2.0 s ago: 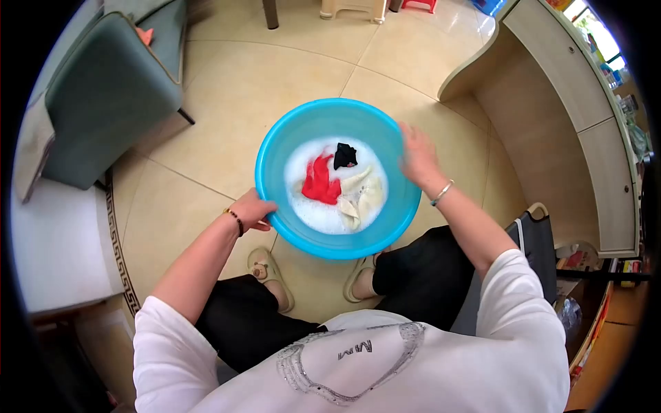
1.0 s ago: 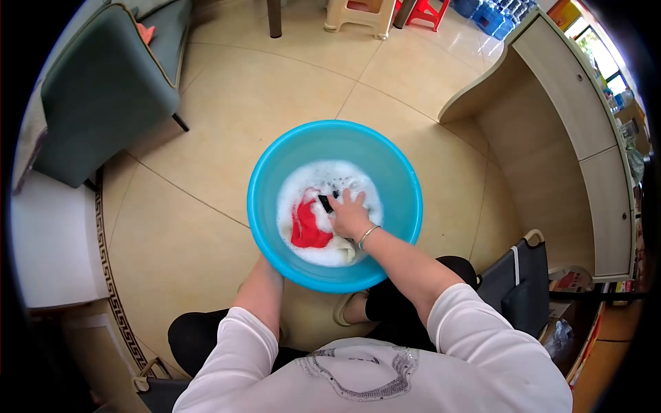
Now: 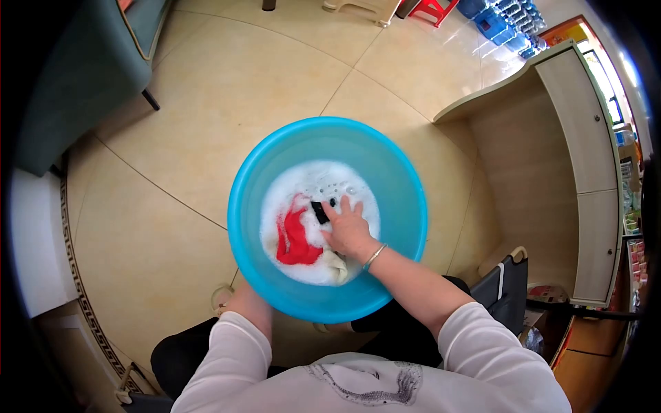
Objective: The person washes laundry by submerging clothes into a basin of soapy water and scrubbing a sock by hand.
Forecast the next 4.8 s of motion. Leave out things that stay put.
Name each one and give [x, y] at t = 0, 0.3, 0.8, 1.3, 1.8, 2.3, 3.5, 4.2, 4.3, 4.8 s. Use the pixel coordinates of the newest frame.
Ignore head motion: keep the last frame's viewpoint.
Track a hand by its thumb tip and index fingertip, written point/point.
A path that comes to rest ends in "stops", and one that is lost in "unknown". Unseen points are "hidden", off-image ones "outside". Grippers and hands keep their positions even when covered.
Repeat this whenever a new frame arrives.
black sock: [321, 212] [323, 214] [325, 218] [322, 222] [318, 232] [323, 225] [321, 244] [308, 278] [329, 281] [319, 287]
blue plastic basin: [327, 219] [327, 219] [327, 219] [327, 219] [327, 219] [334, 222] [313, 269] [306, 276] stops
left hand: [290, 207]/[297, 206] [276, 203]/[283, 203] [282, 207]/[288, 208] [277, 217]/[282, 218] [270, 212]/[238, 192] [263, 259]/[231, 225] [222, 279]/[204, 245] [306, 291]/[305, 250] [312, 305]/[314, 261] [303, 291]/[310, 276]
right hand: [323, 234]/[326, 202] [326, 236]/[327, 207] [327, 241]/[330, 210] [325, 247]/[325, 215] [322, 256]/[316, 223] [333, 251]/[318, 225] [335, 236]/[331, 229] [311, 291]/[309, 280] [324, 283]/[324, 278] [342, 275]/[329, 260]

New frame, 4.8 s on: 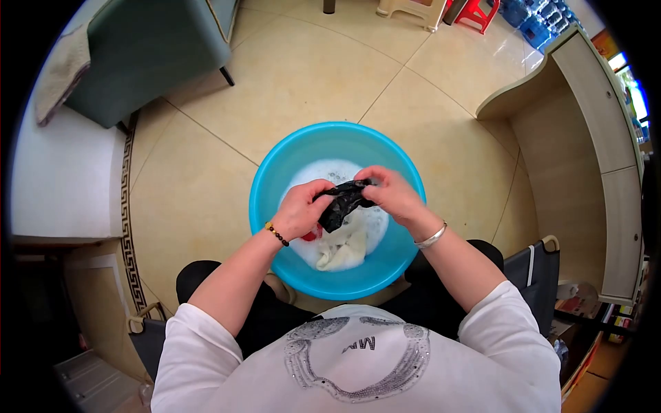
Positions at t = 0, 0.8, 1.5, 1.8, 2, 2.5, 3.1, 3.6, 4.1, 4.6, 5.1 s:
black sock: [343, 201] [346, 204] [339, 189] [323, 178] [326, 187] [328, 182] [342, 182] [341, 189] [335, 191] [337, 202] [342, 195]
left hand: [328, 201]/[337, 193] [341, 191]/[344, 182] [289, 153]/[312, 151] [267, 150]/[280, 149] [269, 152]/[280, 150] [308, 189]/[315, 149] [320, 199]/[322, 160] [334, 194]/[329, 179] [328, 188]/[331, 181] [331, 198]/[334, 186] [333, 201]/[328, 177]
right hand: [362, 190]/[354, 180] [360, 165]/[354, 174] [349, 190]/[346, 197] [361, 189]/[361, 191] [366, 183]/[363, 183] [365, 181]/[368, 172] [365, 173]/[360, 175] [348, 189]/[348, 184] [351, 196]/[350, 184] [344, 197]/[336, 186] [349, 195]/[337, 177]

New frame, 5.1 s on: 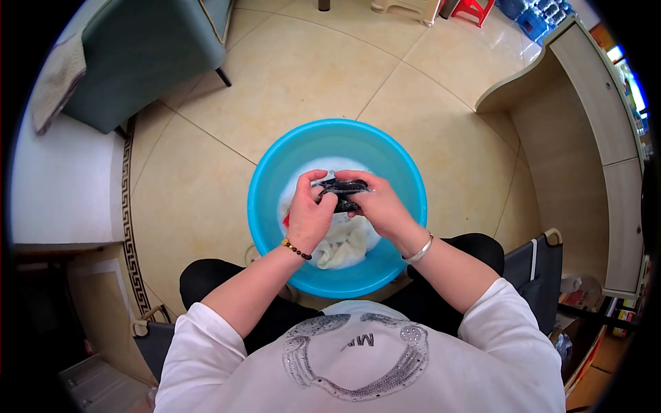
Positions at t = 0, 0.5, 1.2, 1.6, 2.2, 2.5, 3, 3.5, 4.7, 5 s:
black sock: [342, 194] [341, 199] [341, 190] [336, 192] [332, 187] [332, 180] [337, 182] [343, 181] [334, 176] [334, 171]
left hand: [333, 199]/[328, 176] [332, 205]/[338, 192] [324, 183]/[330, 173] [322, 184]/[338, 183] [329, 186]/[339, 182] [308, 171]/[322, 170] [322, 177]/[332, 177] [304, 173]/[317, 169] [315, 178]/[311, 158] [324, 207]/[329, 179]
right hand: [349, 194]/[336, 176] [346, 200]/[347, 179] [350, 197]/[341, 193] [346, 184]/[336, 193] [347, 187]/[343, 187] [356, 180]/[351, 178] [354, 180]/[354, 182] [383, 163]/[377, 167] [362, 192]/[362, 167] [356, 191]/[352, 178]

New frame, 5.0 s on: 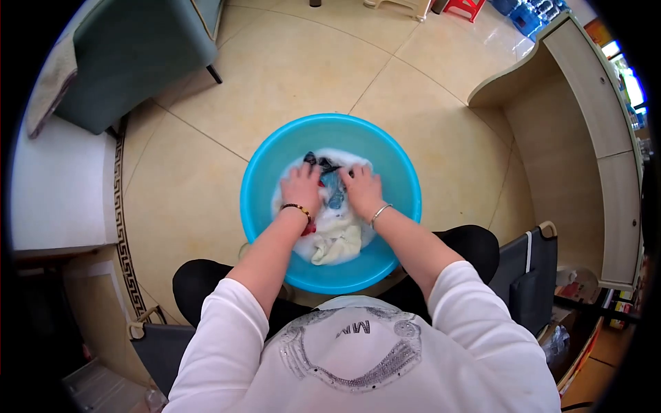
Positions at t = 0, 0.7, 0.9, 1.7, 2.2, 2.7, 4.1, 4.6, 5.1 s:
black sock: [326, 166] [339, 181] [339, 175] [323, 184] [330, 203] [336, 185] [325, 173] [336, 190] [336, 187]
left hand: [317, 202]/[322, 174] [326, 193]/[329, 178] [312, 180]/[312, 167] [318, 159]/[324, 170] [332, 172]/[340, 176] [325, 181]/[324, 186] [308, 163]/[314, 163] [315, 166]/[326, 170] [303, 157]/[315, 162]
right hand: [349, 186]/[345, 173] [342, 202]/[339, 195] [352, 183]/[353, 173] [323, 180]/[327, 164] [327, 174]/[337, 179] [349, 154]/[343, 161] [336, 172]/[334, 165] [341, 164]/[343, 184] [340, 164]/[341, 179]

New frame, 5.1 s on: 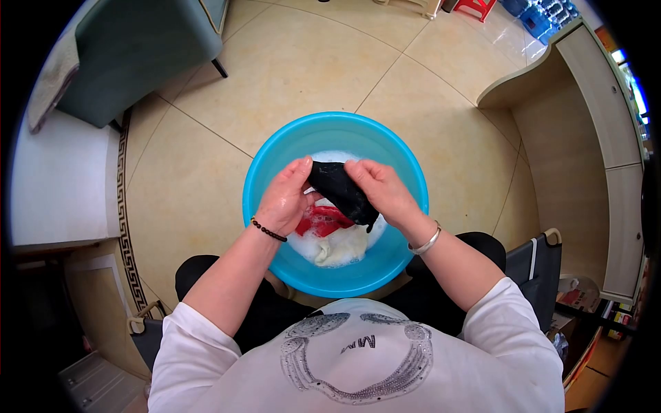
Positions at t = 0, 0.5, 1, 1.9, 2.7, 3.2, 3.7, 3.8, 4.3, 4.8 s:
black sock: [342, 191] [343, 197] [344, 199] [327, 192] [330, 193] [330, 192] [325, 191] [329, 188] [328, 182] [330, 164]
left hand: [309, 158]/[321, 164] [323, 170]/[328, 172] [330, 175]/[340, 177] [328, 177]/[337, 180] [329, 178]/[339, 179] [326, 176]/[336, 175] [304, 160]/[317, 162] [304, 161]/[315, 161] [293, 153]/[299, 157] [320, 172]/[315, 155]
right hand: [348, 167]/[347, 182] [351, 169]/[348, 175] [350, 169]/[350, 179] [346, 182]/[348, 176] [351, 181]/[351, 177] [364, 166]/[367, 168] [343, 182]/[339, 185] [341, 183]/[339, 185] [352, 186]/[356, 189] [356, 185]/[355, 169]

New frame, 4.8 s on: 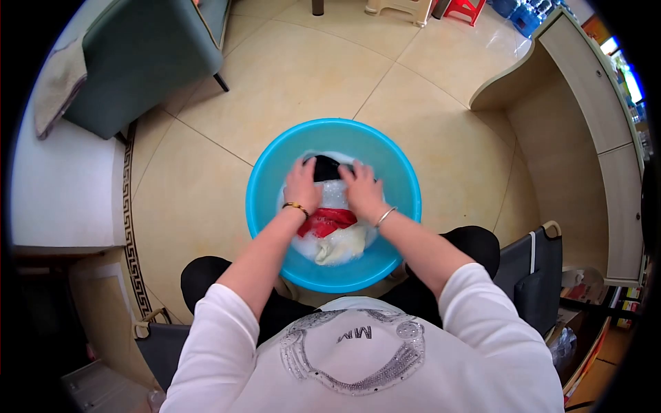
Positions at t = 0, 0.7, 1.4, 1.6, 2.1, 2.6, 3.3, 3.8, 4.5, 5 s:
black sock: [326, 167] [346, 189] [333, 195] [336, 181] [348, 172] [338, 168] [338, 176] [337, 168] [308, 181] [341, 182]
left hand: [317, 175]/[312, 159] [322, 194]/[326, 182] [323, 194]/[324, 190] [326, 176]/[336, 174] [323, 158]/[343, 166] [324, 158]/[334, 167] [326, 168]/[332, 163] [304, 150]/[318, 150] [307, 150]/[319, 152] [322, 174]/[328, 158]
right hand: [352, 187]/[351, 172] [341, 199]/[333, 188] [337, 198]/[338, 195] [333, 184]/[336, 181] [336, 174]/[331, 163] [325, 166]/[332, 172] [338, 178]/[329, 163] [357, 157]/[349, 161] [342, 187]/[341, 181] [344, 165]/[339, 170]

